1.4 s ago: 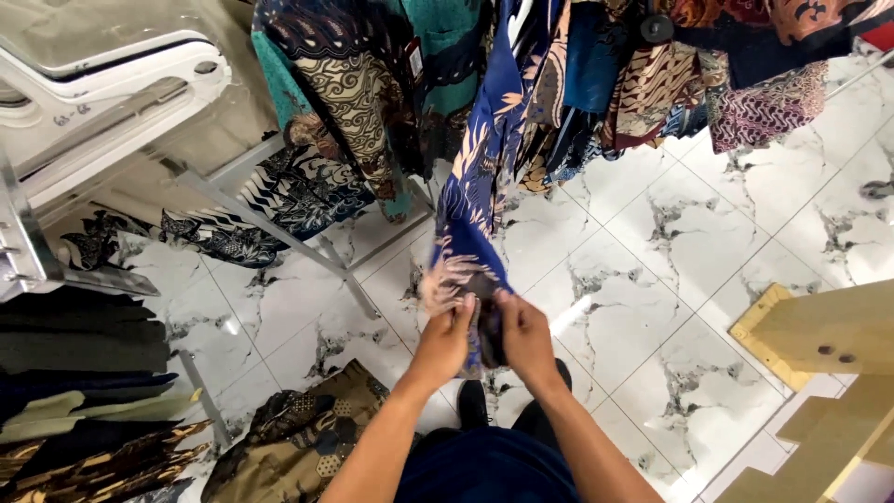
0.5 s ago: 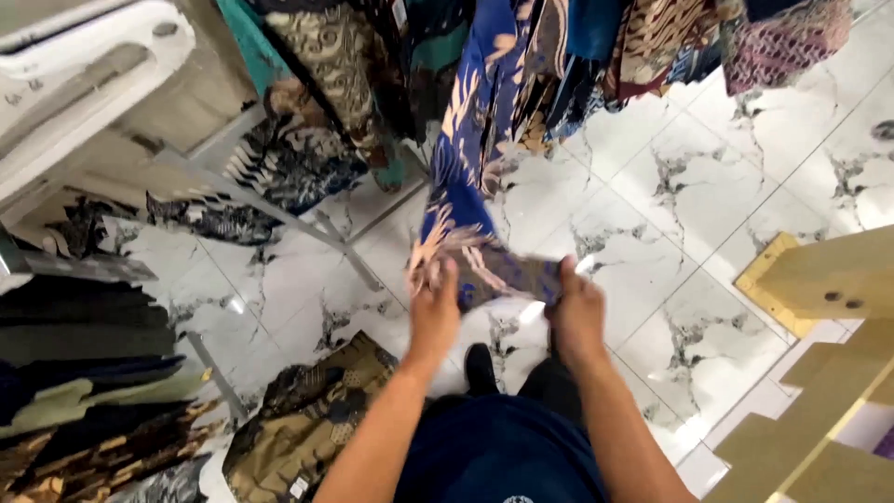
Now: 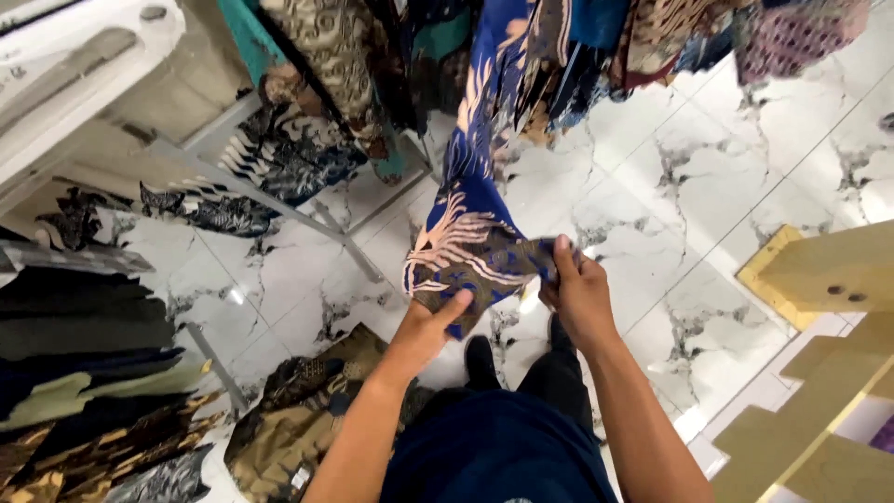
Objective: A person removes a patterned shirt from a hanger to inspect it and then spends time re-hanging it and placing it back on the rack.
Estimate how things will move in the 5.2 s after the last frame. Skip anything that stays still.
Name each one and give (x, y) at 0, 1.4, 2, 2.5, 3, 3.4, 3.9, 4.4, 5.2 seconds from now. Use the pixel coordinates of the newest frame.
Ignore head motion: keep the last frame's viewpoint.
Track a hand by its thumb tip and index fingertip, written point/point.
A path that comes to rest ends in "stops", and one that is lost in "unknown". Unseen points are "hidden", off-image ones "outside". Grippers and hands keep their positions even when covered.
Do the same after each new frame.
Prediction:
blue batik shirt with peach leaf pattern: (478, 154) (476, 115) (483, 87) (472, 117) (477, 146) (496, 117) (570, 169) (603, 188) (622, 186)
left hand: (460, 275)/(460, 271) (348, 263)/(358, 285) (483, 273)/(487, 271) (476, 228)/(461, 234) (453, 258)/(434, 248) (462, 265)/(438, 274) (506, 327)/(503, 317) (525, 361)/(505, 351) (589, 403)/(562, 387)
right hand: (557, 238)/(549, 272) (481, 263)/(488, 304) (511, 277)/(524, 282) (585, 157)/(576, 165) (510, 87)/(510, 71) (587, 64)/(588, 86) (738, 82)/(735, 107) (785, 87)/(780, 116) (853, 80)/(832, 110)

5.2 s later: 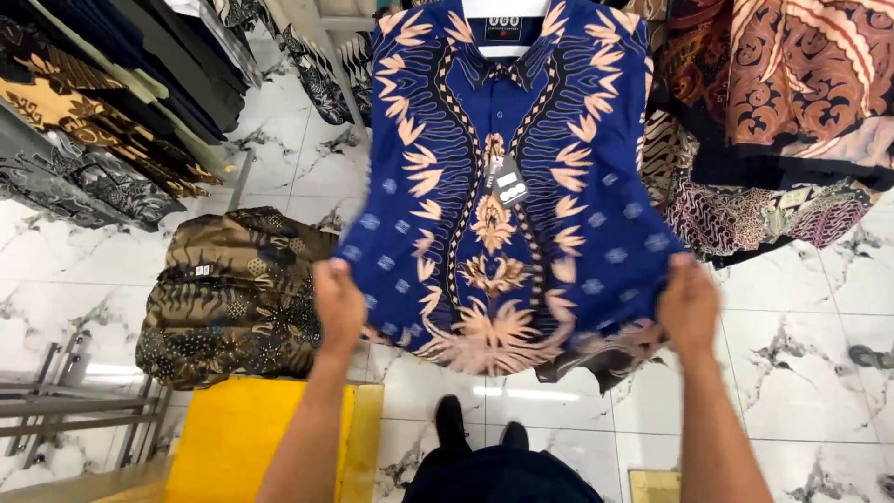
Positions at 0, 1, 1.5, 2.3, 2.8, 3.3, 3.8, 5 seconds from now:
blue batik shirt with peach leaf pattern: (496, 203) (501, 198) (491, 214) (503, 217) (510, 225) (523, 229) (494, 254) (494, 258)
white plastic shirt hanger: (506, 11) (537, 82) hidden hidden hidden hidden hidden hidden
left hand: (335, 261)/(346, 270) (397, 328)/(395, 330) (314, 274)/(327, 300) (403, 320)/(411, 346) (366, 337)/(375, 335) (427, 384)/(425, 376) (331, 376)/(342, 363) (353, 441)/(357, 411)
right hand: (686, 256)/(675, 280) (617, 322)/(615, 334) (672, 269)/(675, 306) (639, 307)/(635, 327) (715, 290)/(699, 312) (660, 346)/(674, 383) (696, 340)/(701, 380) (652, 438)/(645, 443)

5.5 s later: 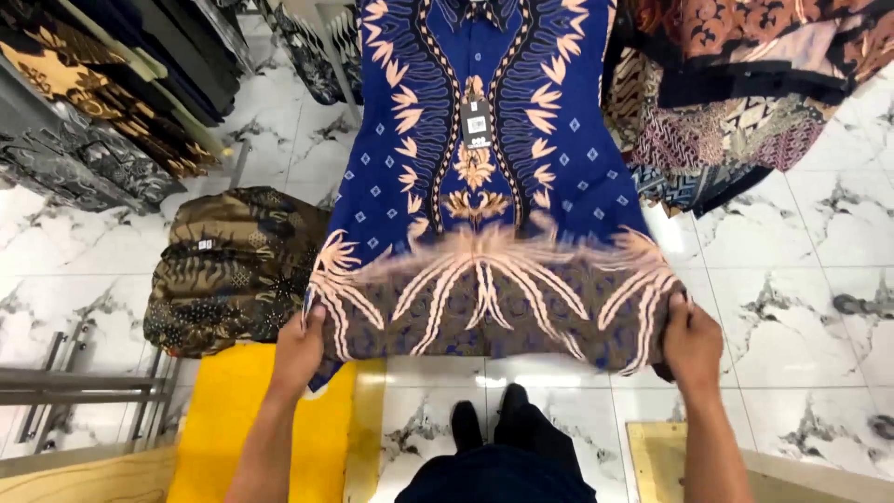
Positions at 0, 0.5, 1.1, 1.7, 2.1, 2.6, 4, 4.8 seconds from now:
blue batik shirt with peach leaf pattern: (478, 168) (470, 166) (471, 172) (462, 161) (470, 180) (475, 175) (440, 94) (476, 139)
left hand: (325, 311)/(333, 315) (343, 344)/(348, 334) (327, 324)/(344, 338) (324, 319)/(337, 337) (331, 328)/(344, 330) (361, 281)/(362, 281) (349, 161)/(358, 164) (382, 181)/(375, 213)
right hand: (667, 300)/(662, 312) (646, 317)/(633, 330) (677, 321)/(664, 351) (665, 324)/(656, 330) (642, 332)/(650, 338) (616, 299)/(607, 305) (522, 201)/(533, 211) (598, 198)/(592, 229)

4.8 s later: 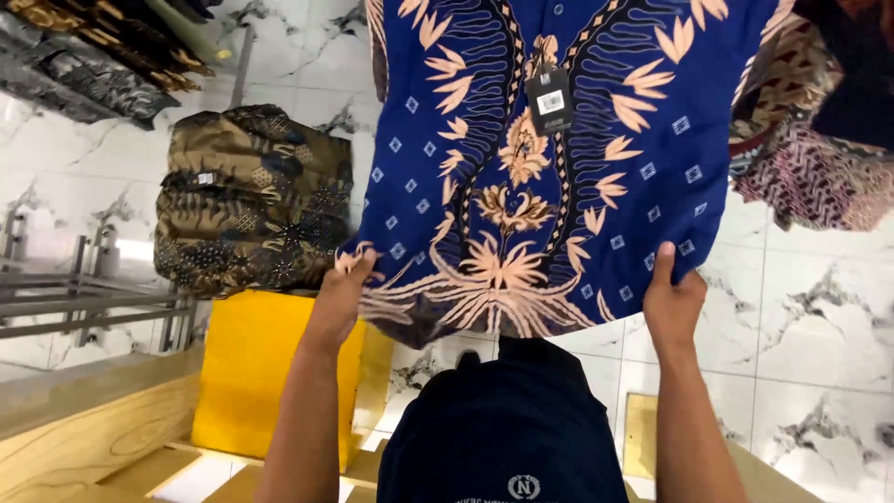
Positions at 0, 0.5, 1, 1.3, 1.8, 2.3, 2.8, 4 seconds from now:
blue batik shirt with peach leaf pattern: (524, 154) (536, 149) (548, 122) (558, 98) (560, 82) (548, 55) (533, 33) outside
left hand: (387, 240)/(379, 253) (351, 245)/(366, 245) (373, 211)/(395, 215) (439, 153)/(421, 163) (397, 169)/(407, 167) (380, 91)/(387, 109) (336, 45)/(340, 64) outside
right hand: (671, 241)/(652, 275) (730, 238)/(714, 255) (732, 232)/(726, 215) (707, 181)/(696, 218) (707, 171)/(707, 153) (757, 92)/(750, 109) (727, 85)/(718, 108) outside

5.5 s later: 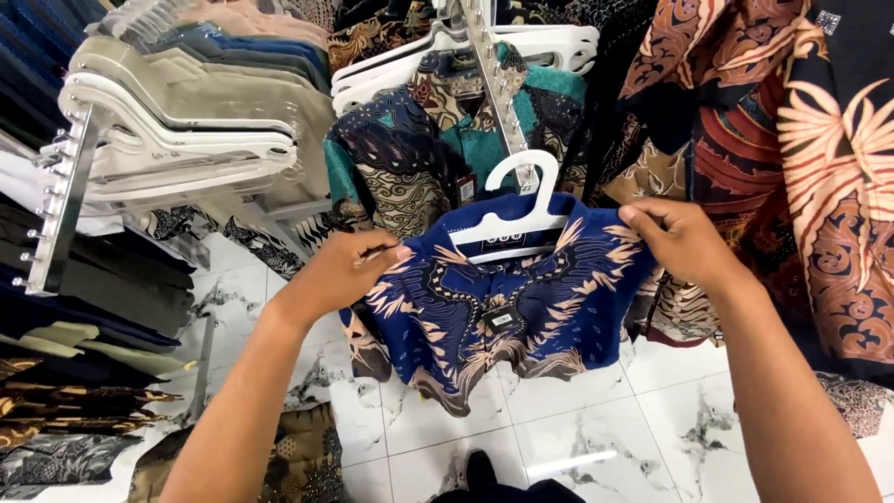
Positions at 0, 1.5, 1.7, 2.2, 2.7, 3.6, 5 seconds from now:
blue batik shirt with peach leaf pattern: (496, 307) (464, 162) (466, 154) (472, 146) (492, 140) (494, 149) (458, 176)
white plastic shirt hanger: (510, 228) (463, 72) (461, 68) (464, 68) (471, 70) (468, 76) (456, 74)
white plastic hanger marked 62 65: hidden hidden hidden hidden (471, 46) outside (769, 19)
left hand: (404, 249)/(408, 247) (397, 83)/(387, 87) (396, 80)/(385, 85) (407, 81)/(402, 73) (440, 83)/(436, 66) (443, 94)/(424, 71) (426, 125)/(422, 93)
right hand: (623, 208)/(613, 214) (524, 64)/(533, 63) (522, 63)/(534, 64) (523, 49)/(527, 56) (531, 57)/(525, 43) outside outside

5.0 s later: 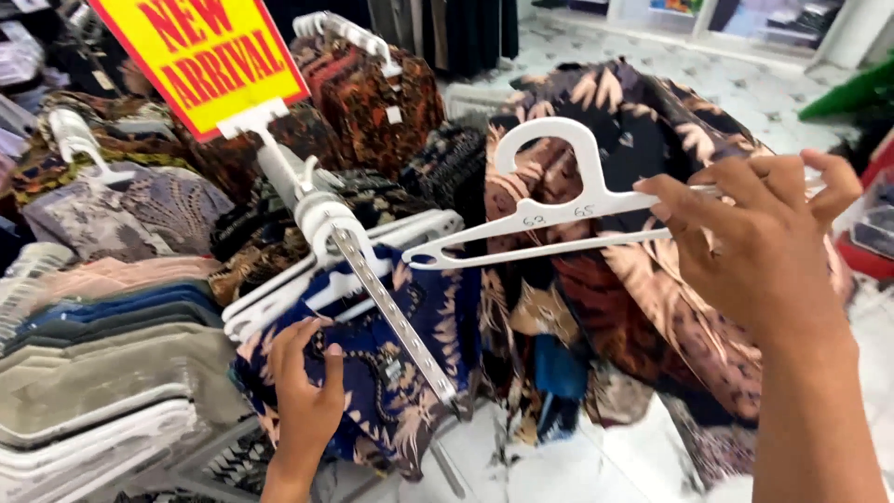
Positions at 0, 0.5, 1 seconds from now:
white plastic hanger marked 62 65: (573, 217) (552, 406) (459, 455)
left hand: (336, 351)/(323, 320) (428, 498)/(417, 460) outside
right hand: (681, 204)/(643, 204) (642, 392)/(617, 368) (533, 414)/(511, 406)

